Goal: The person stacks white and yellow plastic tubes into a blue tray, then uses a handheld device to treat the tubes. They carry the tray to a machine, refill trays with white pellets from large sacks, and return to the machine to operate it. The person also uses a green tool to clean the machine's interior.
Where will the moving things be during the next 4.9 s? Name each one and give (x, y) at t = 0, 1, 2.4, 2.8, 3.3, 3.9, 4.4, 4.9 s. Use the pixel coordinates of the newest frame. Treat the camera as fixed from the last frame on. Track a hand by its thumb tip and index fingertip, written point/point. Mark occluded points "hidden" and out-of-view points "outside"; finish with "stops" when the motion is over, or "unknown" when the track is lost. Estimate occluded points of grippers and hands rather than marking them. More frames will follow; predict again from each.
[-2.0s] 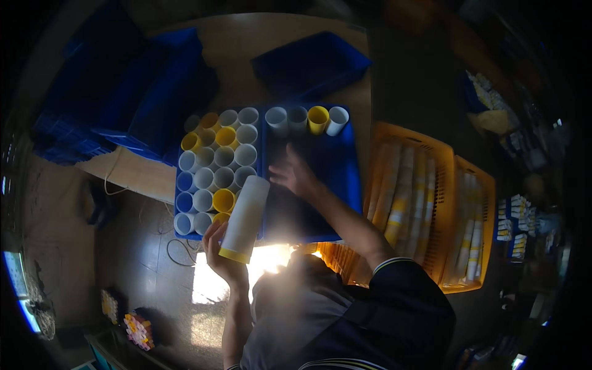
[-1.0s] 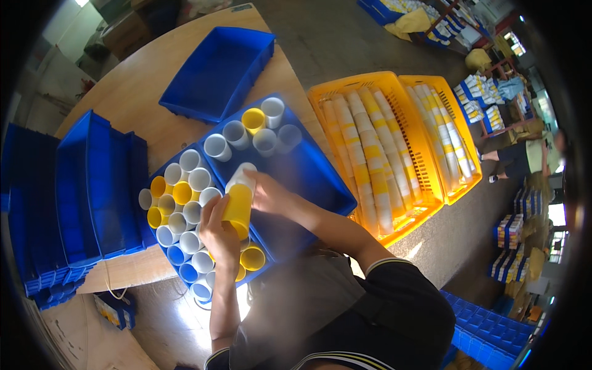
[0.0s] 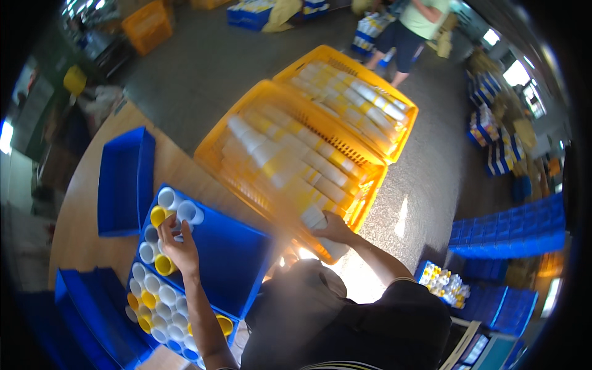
long stack of white and yellow tubes: (276, 171) (236, 340) (252, 355) (249, 360) (263, 341) (265, 354) (254, 361) (253, 347)
left hand: (183, 222)/(172, 216) (192, 290)/(209, 282) (193, 307)/(214, 303) (196, 312)/(221, 305) (214, 294)/(238, 291) (216, 314)/(240, 309) (225, 305)/(241, 304) (227, 292)/(245, 295)
right hand: (310, 233)/(316, 215) (188, 255)/(191, 259) (202, 292)/(202, 290) (206, 276)/(209, 281) (216, 255)/(217, 266) (223, 272)/(223, 283) (232, 238)/(229, 233) (230, 253)/(228, 262)

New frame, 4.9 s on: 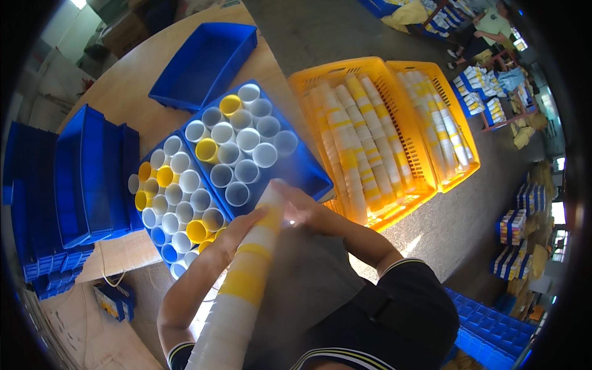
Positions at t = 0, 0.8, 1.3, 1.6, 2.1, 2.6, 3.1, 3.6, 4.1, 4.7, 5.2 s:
blue tray of white and yellow tubes: (179, 202) (179, 202) (179, 202) (179, 202) (179, 202) (179, 202) (179, 202) (179, 202) (179, 202) (210, 280) (216, 346)
long stack of white and yellow tubes: (242, 277) (231, 292) (196, 283) (214, 284) (237, 286) (224, 282) (208, 287) (159, 293) (201, 176) (164, 148) (135, 198)
left hand: (261, 207)/(273, 221) (248, 229)/(260, 241) (185, 227)/(223, 226) (215, 230)/(242, 229) (253, 229)/(267, 235) (233, 229)/(256, 236) (219, 248)/(241, 241) (151, 257)/(173, 249) (228, 263)/(236, 257) (220, 330)/(227, 327) (257, 364)/(260, 360)
right hand: (279, 176)/(269, 183) (263, 201)/(254, 208) (270, 190)/(256, 201) (269, 224)/(268, 200) (278, 236)/(265, 226) (280, 226)/(274, 190) (264, 239)/(250, 212) (258, 234)/(240, 204) (254, 201)/(235, 165) (180, 145)/(169, 123) (131, 262)/(130, 256)

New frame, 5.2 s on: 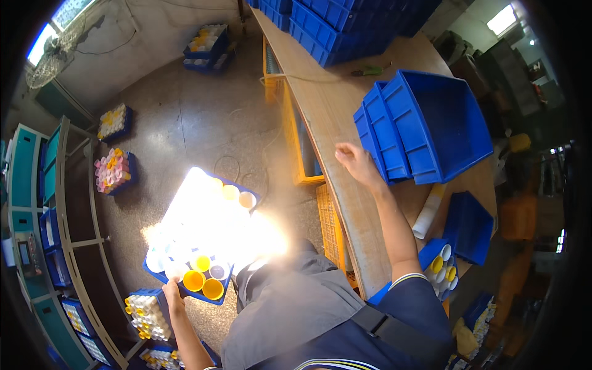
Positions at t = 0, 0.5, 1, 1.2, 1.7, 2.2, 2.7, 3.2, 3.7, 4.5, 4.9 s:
blue tray of white and yellow tubes: (200, 236) (192, 209) (194, 198) (190, 200) (191, 212) (196, 202) (195, 194) (195, 194) (191, 196) (178, 202) (154, 208)
green air blow gun with hose: (371, 71) (360, 77) (349, 83) (215, 124) (182, 180) (190, 123) (179, 126) (166, 154) (184, 165) (181, 130) (161, 144)
left hand: (175, 277)/(179, 278) (184, 247)/(188, 256) (190, 220)/(176, 238) (190, 215)/(173, 235) (194, 235)/(185, 253) (202, 244)/(207, 255) (198, 232)/(199, 244) (196, 222)/(198, 235) (193, 220)/(196, 232) (189, 245)/(196, 248) (164, 255)/(169, 257)
right hand: (338, 153)/(339, 147) (362, 83)/(365, 86) (339, 87)/(335, 90) (239, 135)/(239, 130) (207, 179)/(212, 171) (206, 126)/(214, 119) (196, 130)/(205, 123) (190, 158)/(194, 151) (206, 168)/(211, 158) (197, 133)/(205, 125) (179, 144)/(188, 135)

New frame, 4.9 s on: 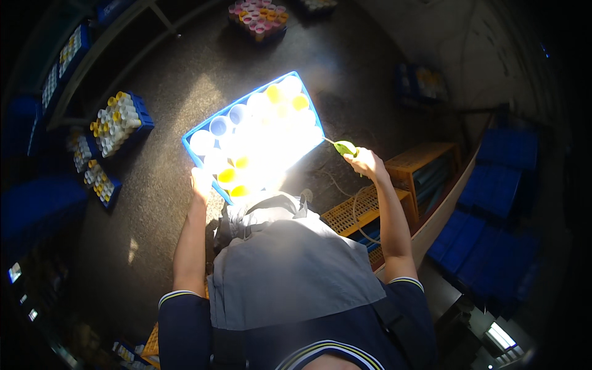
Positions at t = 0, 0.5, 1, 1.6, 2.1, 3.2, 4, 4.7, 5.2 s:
blue tray of white and yellow tubes: (256, 137) (248, 109) (261, 46) outside outside outside outside stops
green air blow gun with hose: (346, 149) (339, 122) (340, 66) (333, 1) outside outside outside (277, 3) (238, 118)
left hand: (205, 167)/(207, 174) (203, 135)/(203, 139) (216, 69)/(208, 82) (241, 11)/(232, 20) outside outside outside outside unknown
right hand: (345, 156)/(355, 157) (337, 129)/(348, 132) (343, 69)/(354, 75) (338, 1)/(350, 5) outside outside outside (263, 0)/(282, 2) (257, 100)/(253, 109)

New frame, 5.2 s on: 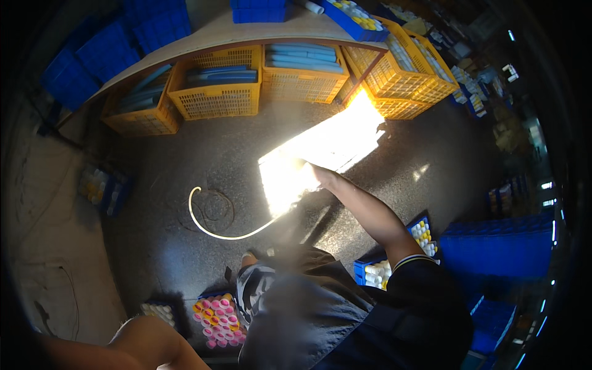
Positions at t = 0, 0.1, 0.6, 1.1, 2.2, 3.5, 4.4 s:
blue tray of white and yellow tubes: (355, 18) (355, 18) (355, 18) (355, 18) (345, 42) (236, 186) (205, 183)
green air blow gun with hose: (298, 173) (293, 169) (324, 118) (356, 90) (371, 94) (240, 134) (177, 144)
right hand: (278, 180)/(284, 176) (281, 177)/(280, 170) (312, 125)/(316, 123) (349, 93)/(352, 92) (373, 99)/(374, 99) (250, 130)/(241, 131) (182, 139)/(180, 136)

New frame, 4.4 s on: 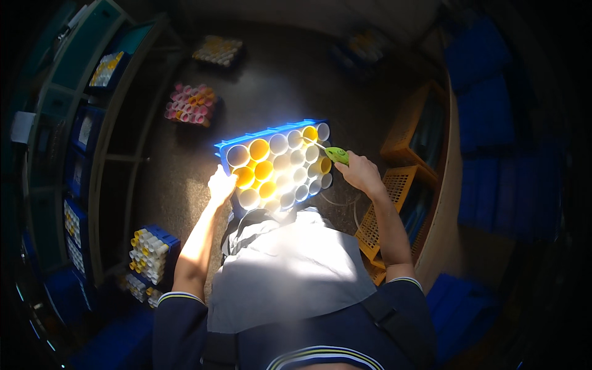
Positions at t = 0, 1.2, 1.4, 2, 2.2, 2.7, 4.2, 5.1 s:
blue tray of white and yellow tubes: (277, 166) (265, 166) (263, 166) (261, 163) (256, 160) (257, 160) (257, 164) (260, 166)
green air blow gun with hose: (338, 155) (288, 190) (307, 181) (347, 156) (345, 165) (331, 174) (300, 179) (304, 162)
left hand: (234, 175)/(225, 168) (231, 165)/(226, 167) (227, 169)/(222, 171) (220, 178)/(212, 181) (214, 179)/(212, 183) (217, 176)/(213, 180) (226, 170)/(224, 174) (227, 172)/(223, 175)
right hand: (338, 164)/(347, 163) (299, 201)/(303, 198) (314, 192)/(321, 186) (348, 163)/(356, 163) (346, 173)/(354, 172) (332, 181)/(341, 178) (302, 186)/(312, 177) (306, 169)/(315, 161)

